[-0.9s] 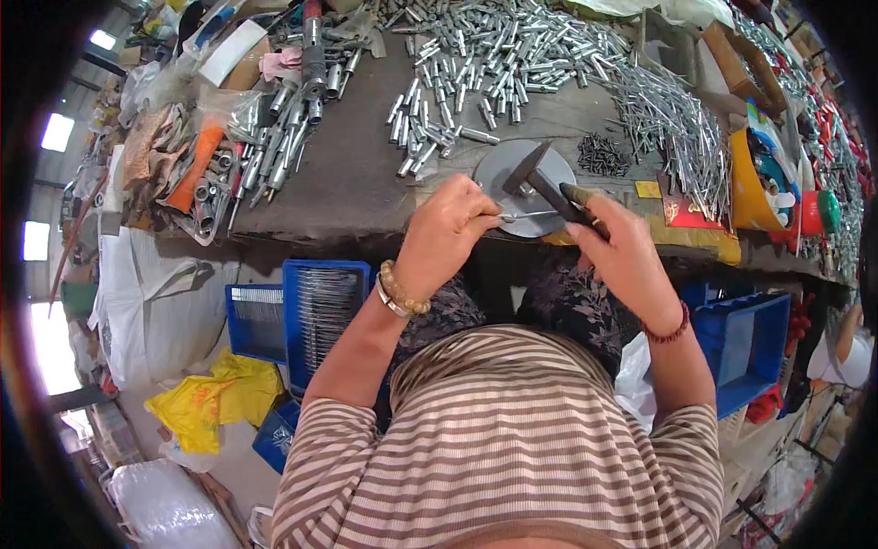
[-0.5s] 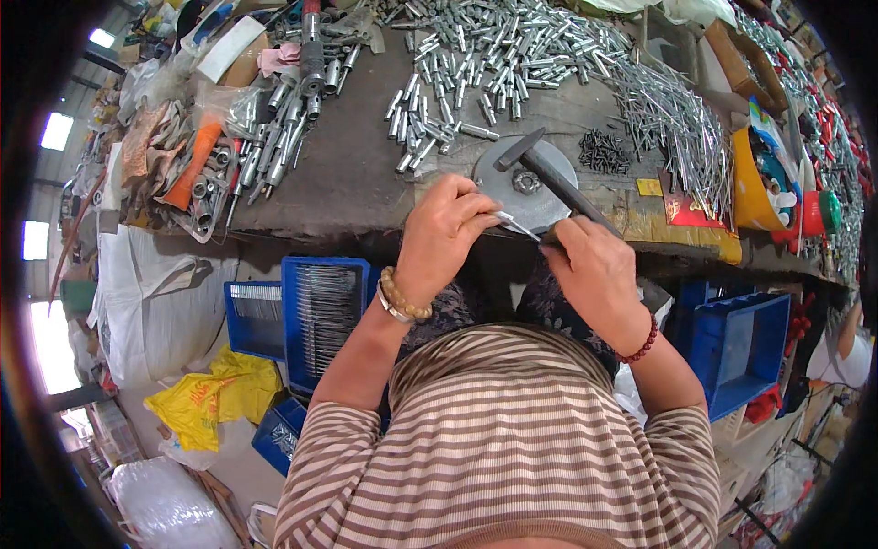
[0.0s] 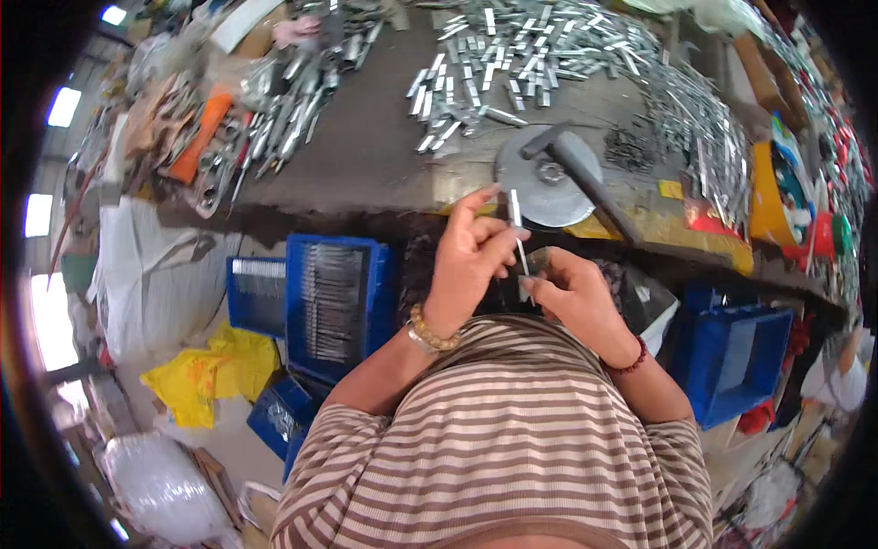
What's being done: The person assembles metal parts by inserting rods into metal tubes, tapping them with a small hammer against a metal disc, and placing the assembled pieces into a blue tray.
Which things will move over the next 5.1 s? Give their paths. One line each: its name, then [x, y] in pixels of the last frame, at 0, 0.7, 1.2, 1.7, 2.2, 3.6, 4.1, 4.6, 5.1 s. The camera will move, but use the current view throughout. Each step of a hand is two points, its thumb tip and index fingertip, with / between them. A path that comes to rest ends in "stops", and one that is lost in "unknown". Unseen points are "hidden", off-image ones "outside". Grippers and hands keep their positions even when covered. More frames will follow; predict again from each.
assembled metal tube with rod: [519, 233] [325, 301] hidden hidden hidden hidden hidden hidden hidden
thin metal rod: hidden hidden hidden hidden hidden hidden [550, 208] [551, 208] [568, 216]
left hand: [515, 228]/[498, 190] [336, 296]/[323, 298] [319, 290]/[305, 295] [369, 154]/[362, 146] [432, 159]/[421, 129] [517, 210]/[516, 196] stops
right hand: [527, 283]/[539, 288] [514, 287]/[503, 277] [512, 293]/[513, 289] [516, 287]/[525, 282] [558, 290]/[569, 285] [591, 234]/[598, 226] [572, 220]/[578, 218] [568, 214]/[573, 210] [647, 203]/[658, 194]

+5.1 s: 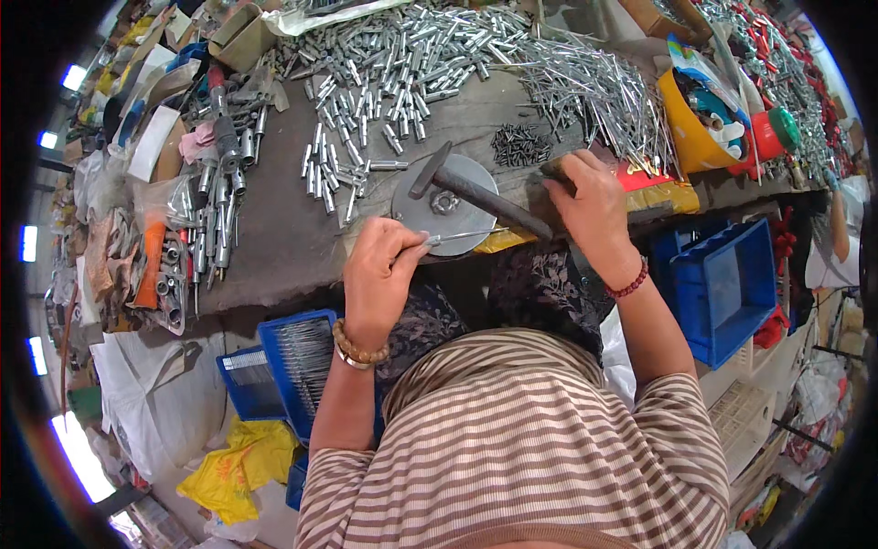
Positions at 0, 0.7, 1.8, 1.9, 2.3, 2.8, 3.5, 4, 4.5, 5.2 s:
small dark hammer: [479, 196] [479, 196] [479, 196] [479, 196] [479, 196] [465, 184] [478, 225] [485, 198] [478, 181] [478, 181]
left hand: [421, 249]/[418, 239] [432, 250]/[427, 238] [432, 248]/[427, 242] [430, 248]/[424, 240] [417, 247]/[419, 237] [422, 244]/[417, 234] [421, 245]/[418, 235] [421, 246]/[424, 228] [419, 246]/[436, 223] [419, 248]/[434, 223]
right hand: [551, 185]/[558, 173] [545, 166]/[548, 152] [460, 239]/[457, 227] [463, 241]/[457, 229] [457, 244]/[447, 239] [504, 211]/[495, 183] [520, 253]/[509, 233] [516, 223]/[515, 204] [494, 226]/[495, 214] [492, 225]/[492, 220]

